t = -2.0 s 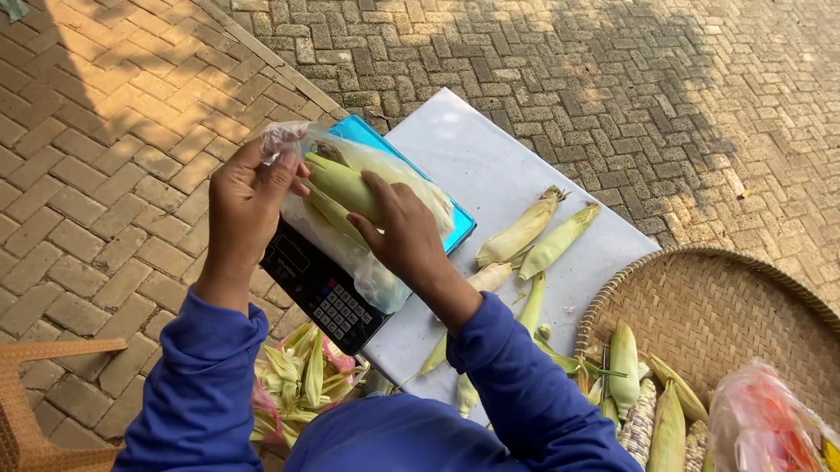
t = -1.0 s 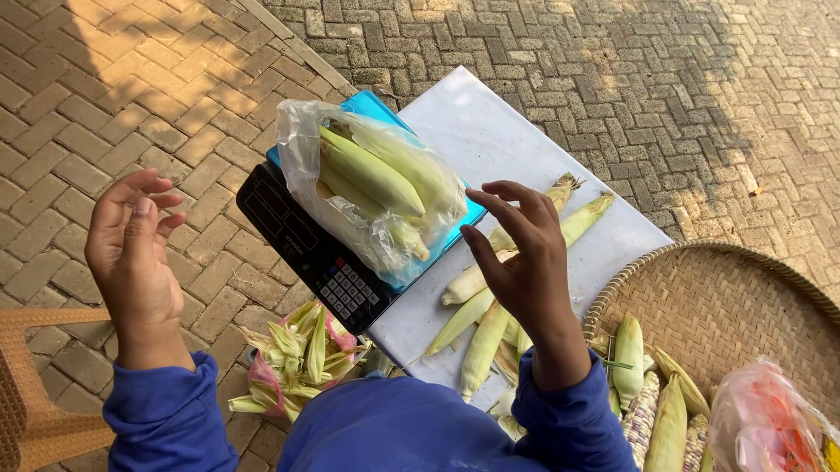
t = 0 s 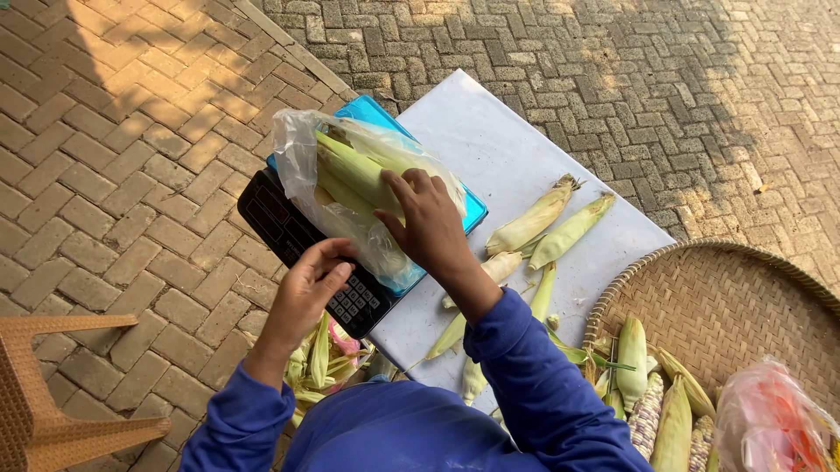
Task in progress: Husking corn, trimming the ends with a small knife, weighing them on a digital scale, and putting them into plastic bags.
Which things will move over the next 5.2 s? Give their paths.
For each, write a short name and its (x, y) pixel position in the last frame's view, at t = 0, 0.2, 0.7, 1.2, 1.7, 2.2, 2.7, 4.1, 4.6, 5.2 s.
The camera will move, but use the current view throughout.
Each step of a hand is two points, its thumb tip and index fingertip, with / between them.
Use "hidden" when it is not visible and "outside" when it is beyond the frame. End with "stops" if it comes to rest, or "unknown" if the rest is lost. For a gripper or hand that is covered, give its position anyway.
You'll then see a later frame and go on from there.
bright green ear of corn: (364, 174) (372, 175) (381, 183) (513, 208) (585, 322) (539, 326) (533, 315) (529, 320) stops
cream-husked ear of corn: (496, 269) (496, 269) (496, 269) (496, 269) (510, 259) (487, 273) (418, 257) (382, 171) stops
pale green ear of corn: (348, 199) (348, 199) (348, 199) (348, 199) (348, 199) (348, 199) (348, 199) (369, 212) (362, 211) (359, 169)
left hand: (342, 265)/(346, 243) (403, 275)/(380, 236) (444, 322)/(454, 297) (381, 318)/(402, 305) (475, 288)/(484, 257) (470, 288)/(467, 265) (422, 347)/(415, 258) (391, 238)/(405, 235) (398, 234)/(401, 234) (405, 231)/(408, 227)
right hand: (379, 217)/(385, 172) (382, 212)/(393, 171) (387, 212)/(393, 164) (566, 259)/(528, 221) (564, 342)/(562, 317) (523, 348)/(535, 320) (522, 343)/(525, 313) (525, 345)/(519, 317) stops

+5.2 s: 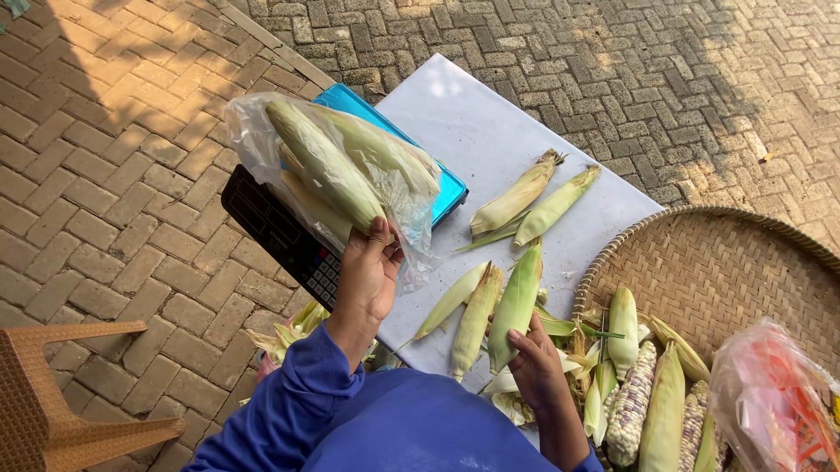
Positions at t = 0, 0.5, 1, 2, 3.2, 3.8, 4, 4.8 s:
bright green ear of corn: (514, 304) (512, 306) (512, 300) (611, 301) (533, 290) (491, 309) stops
pale green ear of corn: (328, 164) (329, 172) (336, 189) (471, 230) (450, 256) stops
yellow-green ear of corn: (475, 321) (475, 321) (475, 321) (475, 321) (470, 274) (495, 261) (477, 280) (477, 280)
short green ear of corn: (622, 329) (622, 329) (622, 329) (622, 329) (622, 329) (642, 297) (668, 289) (335, 157)
left hand: (378, 221)/(383, 217) (382, 239)/(385, 240) (375, 252)/(390, 235) (448, 291)/(450, 287) (463, 304)/(465, 295) (472, 313)/(481, 278) (452, 323)/(471, 300) (263, 158)/(247, 143)
right hand: (513, 332)/(511, 301) (512, 332)/(507, 300) (515, 327)/(507, 295) (600, 323)/(609, 299) (510, 327)/(542, 291) (638, 311)/(640, 307) (687, 305)/(647, 294) (343, 194)/(338, 148)

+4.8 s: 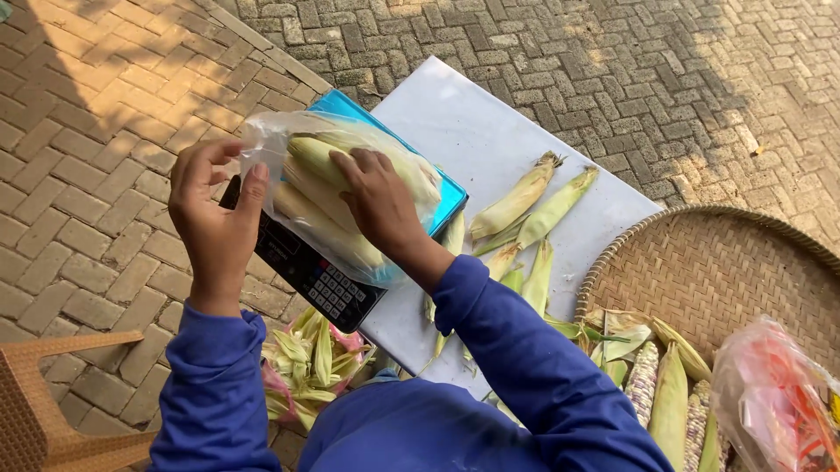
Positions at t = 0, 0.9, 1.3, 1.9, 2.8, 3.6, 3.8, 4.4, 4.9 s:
short green ear of corn: (331, 161) (330, 167) (330, 167) (338, 173) (305, 168) (312, 133) (311, 133) (303, 156) (366, 160)
ear of corn with ragged tip: (375, 147) (375, 147) (375, 147) (375, 147) (374, 169) (363, 155) (356, 152) (457, 114) (560, 168)
left hand: (256, 165)/(238, 149) (107, 297)/(92, 270) (116, 293)/(100, 267) (355, 223)/(346, 187) (347, 196)/(317, 166) (295, 165)/(265, 137) (305, 158)/(281, 133) (321, 178)/(279, 149) (375, 216)/(351, 150)
right hand: (339, 198)/(333, 152) (463, 209)/(467, 182) (439, 214)/(434, 183) (443, 181)/(418, 143) (395, 198)/(398, 160) (374, 187)/(389, 162) (377, 191)/(395, 167) (437, 173)/(417, 135) (567, 179)/(535, 177)

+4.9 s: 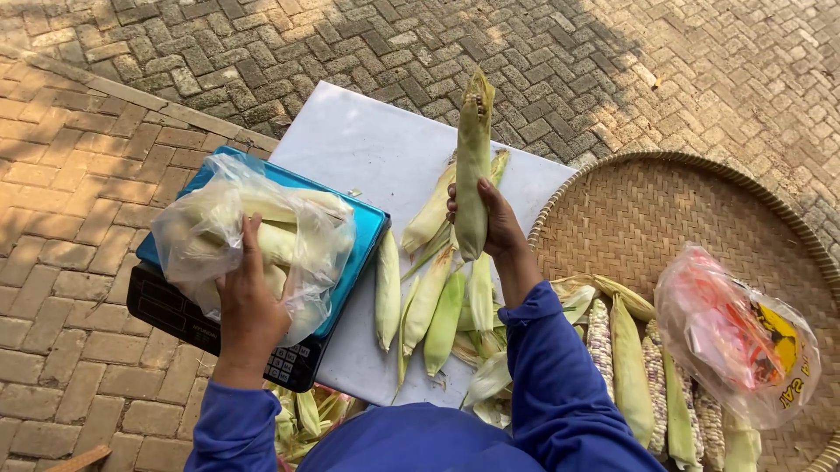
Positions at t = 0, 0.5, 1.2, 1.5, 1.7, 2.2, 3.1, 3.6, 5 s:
ear of corn with ragged tip: (472, 168) (517, 190) (507, 207) stops
yellowed ear of corn with dark tip: (429, 214) (429, 214) (441, 192) (451, 217) (479, 250) (619, 328) (785, 375) (765, 429) (765, 429)
pale yellow ear of corn: (740, 443) (740, 443) (740, 443) (740, 443) (740, 443) (740, 443) (740, 443) (787, 425) (476, 309)
left hand: (297, 270)/(243, 217) (254, 291)/(260, 265) (372, 360)/(388, 350) (414, 316)/(415, 282) (453, 310)/(462, 288) (536, 377)/(537, 344) (636, 376)/(663, 363) (614, 381)/(636, 370) (449, 247)/(455, 230)
right hand: (484, 175)/(457, 178) (503, 199)/(514, 188) (440, 195)/(466, 202) (469, 232)/(451, 227) (476, 278)/(460, 264) (554, 321)/(559, 295) (674, 382)/(705, 369) (726, 418)/(745, 398) (476, 337)/(476, 289)

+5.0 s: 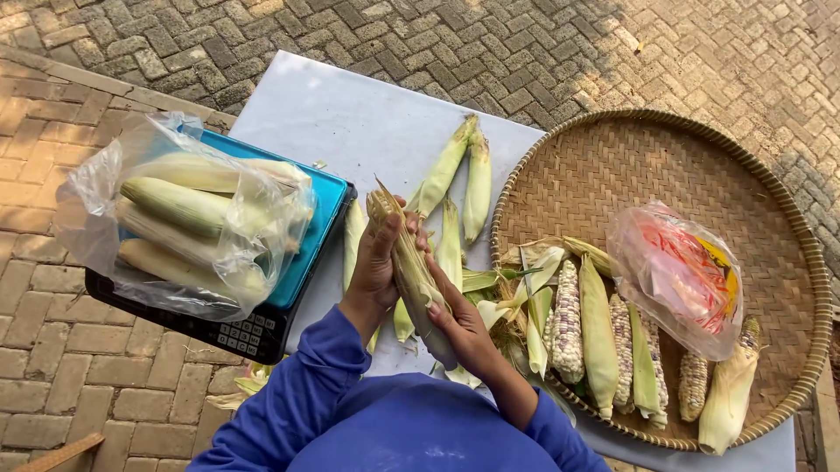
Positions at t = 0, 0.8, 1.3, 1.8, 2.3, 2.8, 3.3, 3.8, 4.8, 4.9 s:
bright green ear of corn: (410, 287) (410, 287) (410, 287) (410, 287) (410, 287) (410, 287) (410, 287) (410, 287) (423, 279) (436, 278)
pale green ear of corn: (354, 249) (354, 249) (354, 249) (354, 249) (355, 252) (363, 260) (406, 265) (419, 164) (419, 135) (419, 135)
ear of corn with ragged tip: (476, 187) (476, 187) (469, 154) (483, 164) (472, 183) stops
pale yellow ear of corn: (413, 278) (378, 153) stops
left hand: (394, 219)/(405, 203) (353, 317)/(359, 283) (353, 314)/(356, 284) (359, 316)/(360, 287) (372, 299)/(365, 267) (363, 306)/(350, 267) (395, 331)/(385, 282) (381, 329)/(385, 299) (392, 290)/(381, 251) (385, 285)/(378, 256)
right hand: (429, 309)/(431, 263) (387, 157)/(409, 133) (442, 170)/(459, 144) (485, 174)/(483, 158) (467, 200)/(485, 169) (426, 278)/(424, 269) (413, 280)/(403, 265) (409, 173)/(432, 152) (423, 296)/(439, 262) (448, 294)/(440, 274)

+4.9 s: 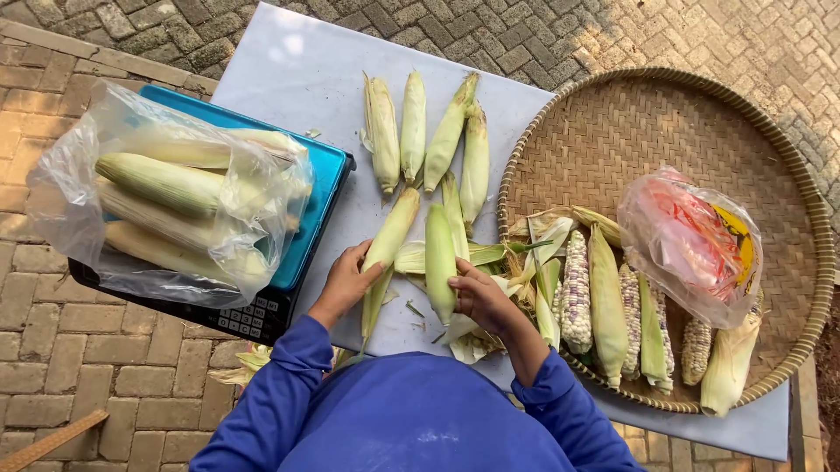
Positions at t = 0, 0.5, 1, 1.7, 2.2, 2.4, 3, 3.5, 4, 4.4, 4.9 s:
bright green ear of corn: (440, 262) (457, 176) (425, 137) stops
yellow-green ear of corn: (390, 233) (392, 143) (397, 125) (396, 132) stops
long tapered ear of corn: (605, 305) (605, 305) (605, 305) (605, 305) (592, 296) (594, 304) (524, 292) (475, 268) (467, 277) (417, 258) (378, 315)
left hand: (382, 269)/(373, 239) (395, 191)/(379, 161) (394, 217)/(396, 177) (399, 291)/(400, 255) (383, 299)/(392, 269) (395, 303)/(406, 277) (522, 297)/(515, 244) (483, 296)/(465, 235) (468, 301)/(447, 238) (146, 324)/(118, 302) outside
right hand: (450, 277)/(439, 256) (467, 173)/(450, 180) (452, 177)/(456, 148) (551, 335)/(553, 317) (571, 348)/(606, 325) (610, 354)/(609, 346) (536, 333)/(504, 325) (480, 322)/(472, 301) (461, 321)/(455, 303) (427, 299)/(441, 270) (353, 271)/(346, 228)

